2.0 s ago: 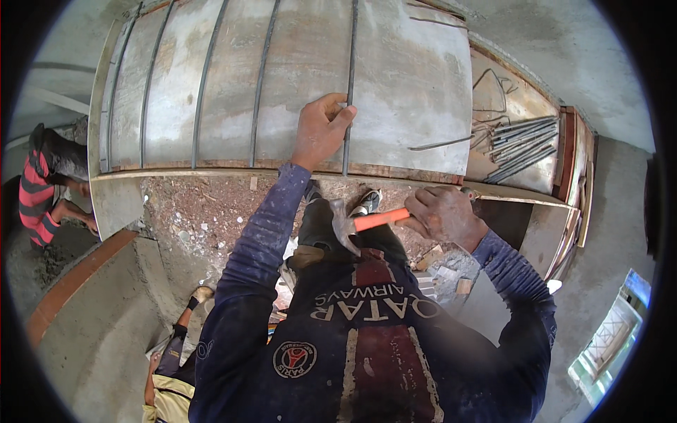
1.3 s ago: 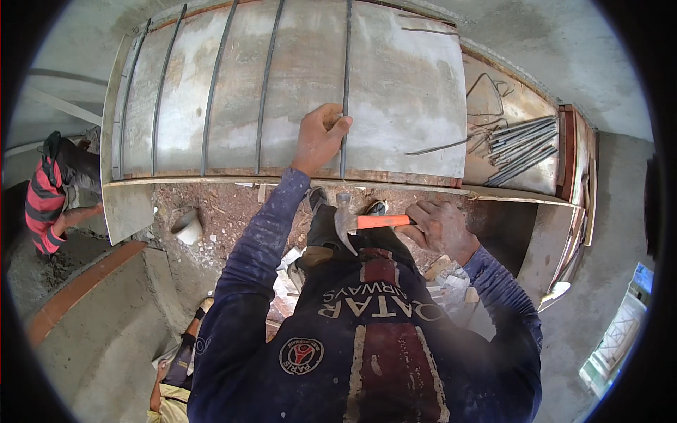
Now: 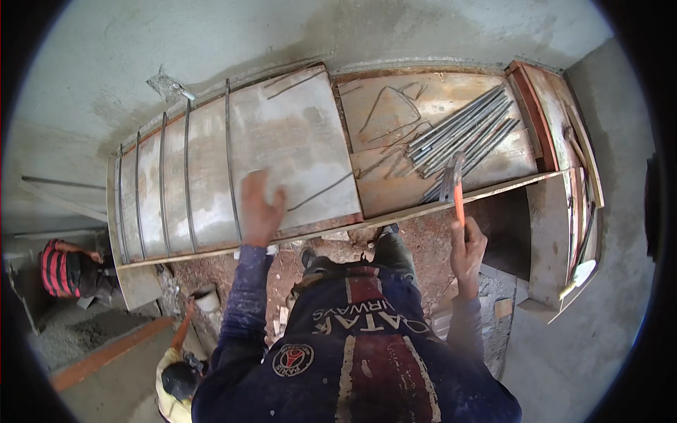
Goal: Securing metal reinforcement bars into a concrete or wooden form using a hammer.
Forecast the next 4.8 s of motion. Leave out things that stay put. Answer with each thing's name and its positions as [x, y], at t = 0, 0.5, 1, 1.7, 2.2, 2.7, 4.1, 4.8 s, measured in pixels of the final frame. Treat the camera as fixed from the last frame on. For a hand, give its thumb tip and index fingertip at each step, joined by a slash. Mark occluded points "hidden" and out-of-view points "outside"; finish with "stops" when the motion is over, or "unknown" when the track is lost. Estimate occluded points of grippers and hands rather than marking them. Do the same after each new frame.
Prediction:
orange-handled claw hammer: [458, 196] [486, 145] [485, 181] [475, 192] [512, 162] [514, 160] [415, 196] [393, 196]
straight steel rebar: hidden hidden hidden hidden hidden [454, 115] [289, 142] [289, 138]
short bent wire piece: [296, 84] [296, 84] [307, 82] [369, 160] hidden hidden hidden hidden
long bent wire piece: [326, 190] [326, 190] [326, 190] [328, 182] [348, 175] [363, 171] hidden hidden
left hand: [280, 190]/[269, 169] [318, 145]/[311, 129] [292, 101]/[292, 88] [361, 167]/[354, 161] [422, 130]/[418, 124] [419, 147]/[409, 140] [295, 198]/[302, 201] [302, 188]/[307, 192]
right hand: [454, 223]/[456, 228] [494, 166]/[496, 175] [491, 206]/[495, 210] [479, 216]/[482, 223] [516, 183]/[517, 188] [522, 179]/[522, 185] [416, 229]/[424, 236] [399, 230]/[410, 231]

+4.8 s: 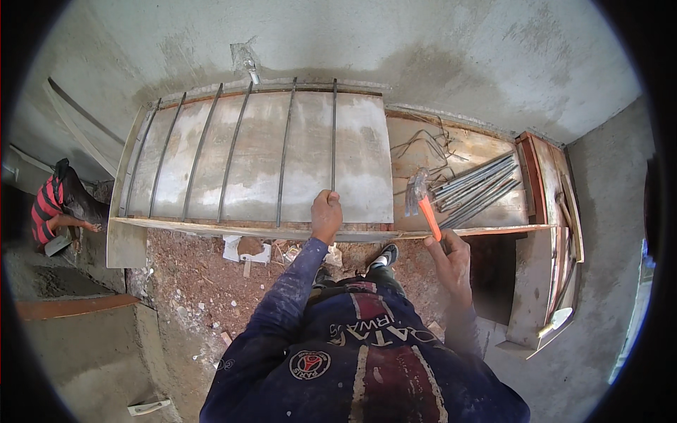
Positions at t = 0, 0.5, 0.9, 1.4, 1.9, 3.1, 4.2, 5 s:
orange-handled claw hammer: [427, 211] [406, 217] [400, 222] [386, 240] [356, 315] [366, 275] [374, 249] [372, 280]
straight steel rebar: [334, 148] [335, 152] [334, 153] [337, 160] [336, 161] [337, 159] stops
left hand: [334, 196]/[336, 201] [334, 197]/[336, 198] [334, 196]/[334, 197] [341, 183]/[343, 190] [340, 180]/[341, 186] [344, 172]/[345, 174] [349, 169]/[349, 168] [345, 177]/[346, 176]
right hand: [429, 239]/[435, 243] [413, 244]/[419, 244] [406, 249]/[412, 248] [403, 261]/[414, 252] [382, 313]/[392, 297] [393, 273]/[405, 263] [396, 251]/[412, 235] [394, 267]/[404, 255]

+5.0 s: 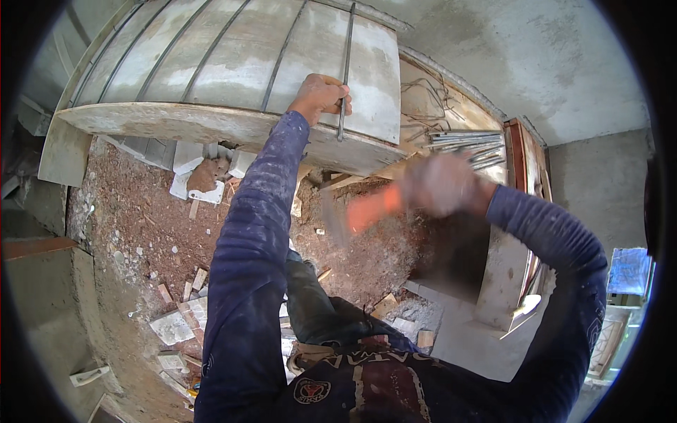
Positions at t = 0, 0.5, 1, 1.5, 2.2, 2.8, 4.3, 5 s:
orange-handled claw hammer: [370, 208] [374, 174] [365, 263] [376, 189] [356, 175] [367, 268] [356, 243] [359, 234]
straight steel rebar: [347, 69] [347, 68] [346, 67] [346, 68] [310, 60] [359, 63] [342, 66] [335, 76]
left hand: [348, 88]/[346, 91] [346, 86]/[343, 91] [349, 85]/[346, 88] [349, 83]/[346, 88] [310, 97]/[310, 95] [356, 96]/[356, 97] [344, 93]/[340, 94] [334, 106]/[326, 110]
right hand: [401, 193]/[414, 180] [413, 172]/[418, 160] [399, 229]/[410, 209] [422, 189]/[429, 172] [409, 179]/[412, 166] [396, 250]/[406, 232] [388, 252]/[409, 229] [381, 252]/[393, 242]

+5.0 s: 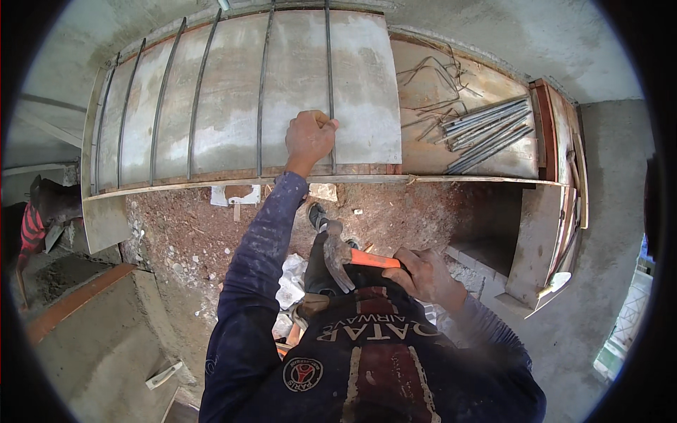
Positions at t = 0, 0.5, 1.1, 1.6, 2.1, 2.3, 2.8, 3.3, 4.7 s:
orange-handled claw hammer: [367, 259] [407, 215] [535, 135] [533, 144] [530, 141] [529, 142] [548, 132] [536, 140] [523, 140]
straight steel rebar: [330, 87] [322, 82] [325, 74] stops
straight steel rebar: hidden hidden hidden [484, 106] [484, 94] [482, 97] [486, 99] [384, 73] [376, 73]
left hand: [335, 124]/[328, 126] [325, 127]/[318, 132] [447, 122]/[444, 114] [455, 121]/[449, 116] [461, 107]/[457, 100] [461, 111]/[456, 106] [455, 134]/[447, 136] [378, 132]/[376, 138] [374, 122]/[373, 123]
right hand: [385, 276]/[399, 262] [421, 241]/[431, 233] [528, 154]/[521, 165] [530, 158]/[526, 171] [527, 157]/[523, 171] [526, 159]/[523, 169] [541, 146]/[537, 157] [526, 163]/[522, 172] [515, 167]/[511, 171]

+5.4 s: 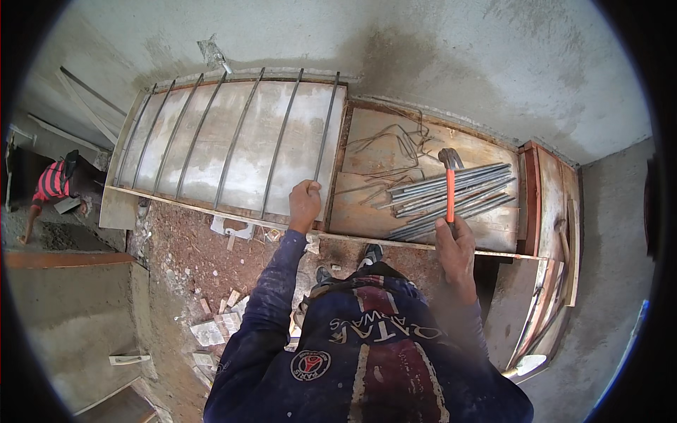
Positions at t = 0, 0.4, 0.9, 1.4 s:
orange-handled claw hammer: [451, 190] [433, 185] [378, 218] [348, 265]
straight steel rebar: [324, 141] [323, 143] [329, 151] [328, 154]
left hand: [314, 186]/[317, 188] [314, 185]/[319, 189] [327, 170]/[324, 180] [329, 165]/[327, 179]
right hand: [439, 218]/[437, 227] [427, 217]/[428, 226] [379, 247]/[388, 242] [362, 290]/[375, 285]

